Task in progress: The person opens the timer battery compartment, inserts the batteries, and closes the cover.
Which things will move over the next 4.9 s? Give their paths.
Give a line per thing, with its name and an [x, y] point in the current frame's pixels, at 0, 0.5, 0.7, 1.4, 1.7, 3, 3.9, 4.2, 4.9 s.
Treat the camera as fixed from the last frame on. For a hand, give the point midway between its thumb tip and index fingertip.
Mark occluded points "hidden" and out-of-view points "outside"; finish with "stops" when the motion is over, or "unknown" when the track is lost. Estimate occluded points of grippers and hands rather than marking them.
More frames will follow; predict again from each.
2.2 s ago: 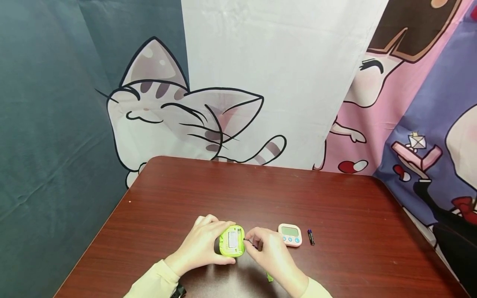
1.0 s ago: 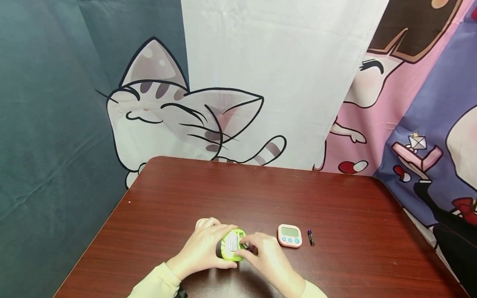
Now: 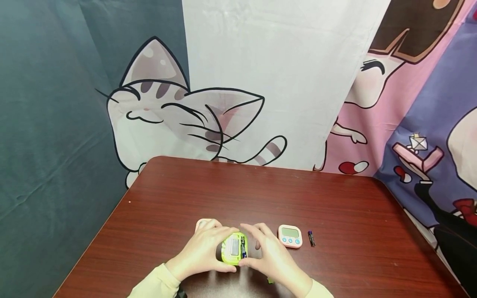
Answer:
right hand: [239, 246] [239, 253] [241, 255] [242, 259] [242, 259] [243, 255] [243, 249] [246, 253] [266, 271]

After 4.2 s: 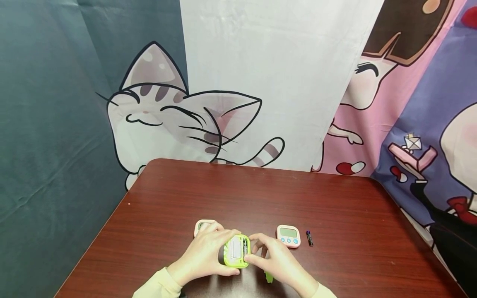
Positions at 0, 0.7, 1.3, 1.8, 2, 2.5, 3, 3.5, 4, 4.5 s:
green battery cover: [269, 276] [267, 270] [266, 270] [263, 268] [263, 266] [260, 261] [257, 254] [251, 255] stops
right hand: [245, 252] [265, 270] [266, 276] [262, 274] [262, 272] [258, 261] [257, 250] [251, 250] [249, 251] [247, 252]

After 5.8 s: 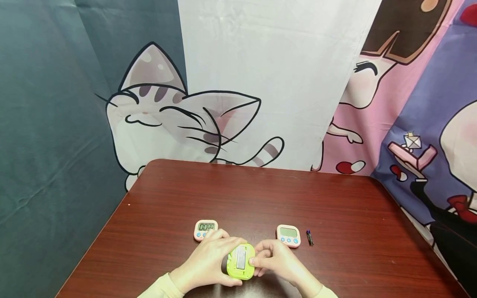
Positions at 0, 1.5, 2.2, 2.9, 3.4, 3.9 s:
green digital timer: [241, 261] [239, 252] [237, 247] [238, 245] [241, 245] [243, 245]
green battery cover: [250, 260] [248, 252] [246, 246] [247, 243] hidden hidden
left hand: [244, 267] [241, 256] [239, 253] [238, 249] [237, 243] [232, 241]
right hand: [249, 262] [246, 255] [244, 262] [246, 257] [247, 256] [250, 251]

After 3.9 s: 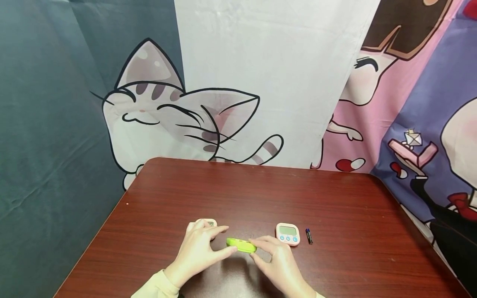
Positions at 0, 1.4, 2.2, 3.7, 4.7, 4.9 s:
green digital timer: [241, 245] [235, 248] [234, 242] [244, 237] [248, 234] [244, 232]
left hand: [230, 241] [235, 252] [235, 245] [240, 242] stops
right hand: [249, 251] [245, 254] [244, 250] [249, 244] [251, 240] [251, 238]

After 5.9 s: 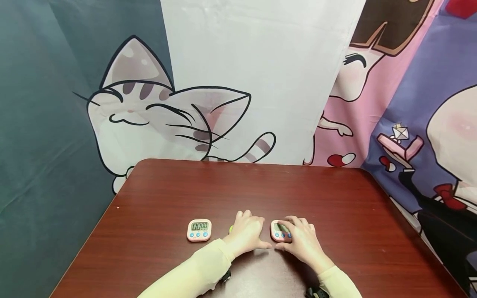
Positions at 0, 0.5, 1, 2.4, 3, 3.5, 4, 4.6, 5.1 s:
pink digital timer: [281, 231] [282, 231] [282, 231] [275, 227] [271, 227] [268, 229] [267, 231] [266, 233] [262, 236]
right hand: [276, 236] [285, 235] [285, 235] [278, 232] [272, 233] [270, 234] [270, 236] [269, 238] [265, 236]

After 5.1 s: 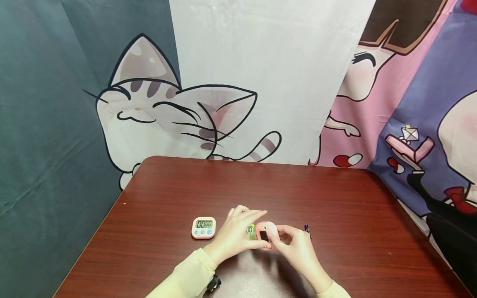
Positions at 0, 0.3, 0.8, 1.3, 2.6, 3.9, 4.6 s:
pink digital timer: [267, 235] [266, 237] [265, 237] [265, 237] [263, 243] [260, 244] [258, 243]
pink battery cover: [274, 232] [273, 234] [272, 236] [273, 236] [271, 243] stops
left hand: [269, 231] [269, 236] [269, 242] [268, 242] [266, 247] [263, 248] [262, 247]
right hand: [269, 235] [269, 236] [269, 235] [270, 235] [269, 243] stops

